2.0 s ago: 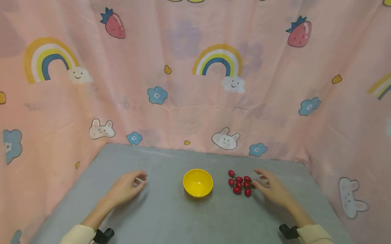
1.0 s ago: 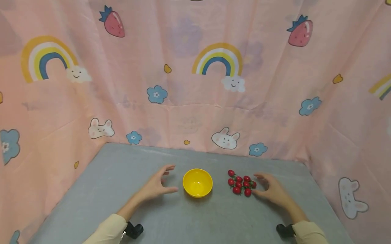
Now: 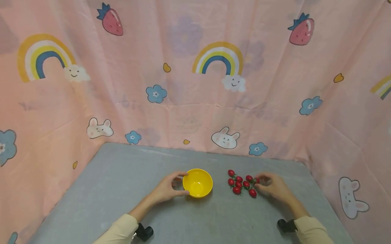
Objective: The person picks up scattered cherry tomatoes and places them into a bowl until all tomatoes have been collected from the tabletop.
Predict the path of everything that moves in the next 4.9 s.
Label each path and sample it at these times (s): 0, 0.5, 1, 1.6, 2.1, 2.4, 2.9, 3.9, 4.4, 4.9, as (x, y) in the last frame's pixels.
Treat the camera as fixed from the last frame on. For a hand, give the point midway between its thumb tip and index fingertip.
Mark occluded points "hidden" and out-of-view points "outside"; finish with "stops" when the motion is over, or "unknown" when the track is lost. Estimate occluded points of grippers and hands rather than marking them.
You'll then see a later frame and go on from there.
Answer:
red cherry tomato: (257, 181) (255, 175) (243, 171) (228, 170) (219, 170) (214, 172) (211, 177) (199, 185) stops
right hand: (259, 181) (258, 176) (246, 172) (231, 171) (223, 172) (218, 173) (214, 178) (240, 178) (255, 185) (256, 194)

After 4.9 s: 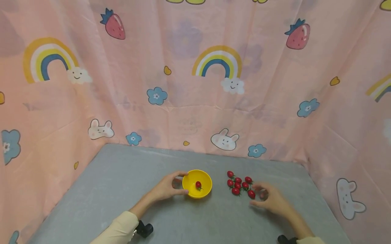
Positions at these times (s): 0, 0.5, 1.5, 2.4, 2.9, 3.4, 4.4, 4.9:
red cherry tomato: (252, 195) (251, 193) (255, 184) (234, 171) (219, 170) (210, 176) (195, 192) (195, 192)
right hand: (255, 194) (255, 194) (258, 184) (239, 172) (224, 171) (215, 176) (234, 177) (247, 180)

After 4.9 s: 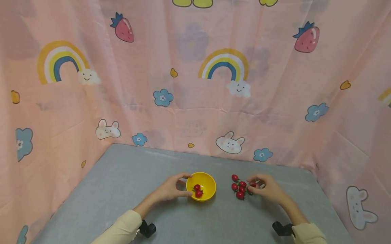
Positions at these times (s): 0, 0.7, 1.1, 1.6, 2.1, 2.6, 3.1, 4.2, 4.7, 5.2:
red cherry tomato: (250, 190) (250, 190) (250, 190) (250, 190) (251, 188) (252, 180) (242, 176) (216, 176) (212, 183) (203, 189)
right hand: (252, 184) (256, 189) (253, 190) (254, 189) (255, 188) (254, 180) (246, 176) (221, 176) (218, 181) (227, 180)

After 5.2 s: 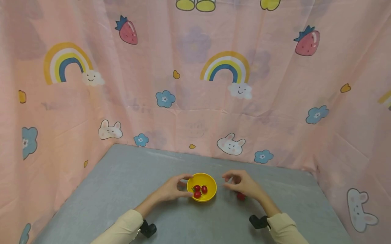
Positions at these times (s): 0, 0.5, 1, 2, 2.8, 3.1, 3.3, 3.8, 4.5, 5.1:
red cherry tomato: (253, 184) (253, 184) (253, 184) (253, 184) (253, 184) (254, 182) (253, 179) (242, 176) (225, 175) (214, 179)
right hand: (228, 180) (242, 180) (255, 182) (257, 182) (257, 184) (258, 182) (256, 179) (246, 176) (229, 176) (218, 179)

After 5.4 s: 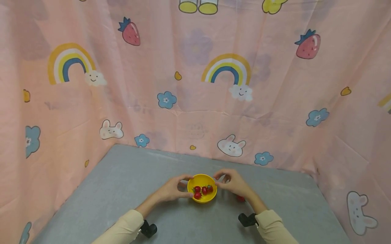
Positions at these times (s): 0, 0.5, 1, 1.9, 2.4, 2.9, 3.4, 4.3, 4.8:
red cherry tomato: (241, 199) (241, 199) (241, 199) (241, 199) (241, 199) (241, 198) (242, 195) (241, 188) (234, 181)
right hand: (219, 180) (234, 180) (247, 183) (249, 196) (245, 198) (244, 197) (245, 196) (244, 188) (238, 181)

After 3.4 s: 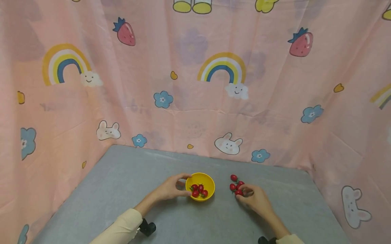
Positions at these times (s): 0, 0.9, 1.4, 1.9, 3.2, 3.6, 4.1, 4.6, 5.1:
red cherry tomato: (239, 192) (238, 186) (232, 179) (222, 174) (206, 189) stops
right hand: (243, 193) (241, 185) (235, 179) (226, 175) (232, 177) (241, 180) (244, 186) (242, 188) (243, 190)

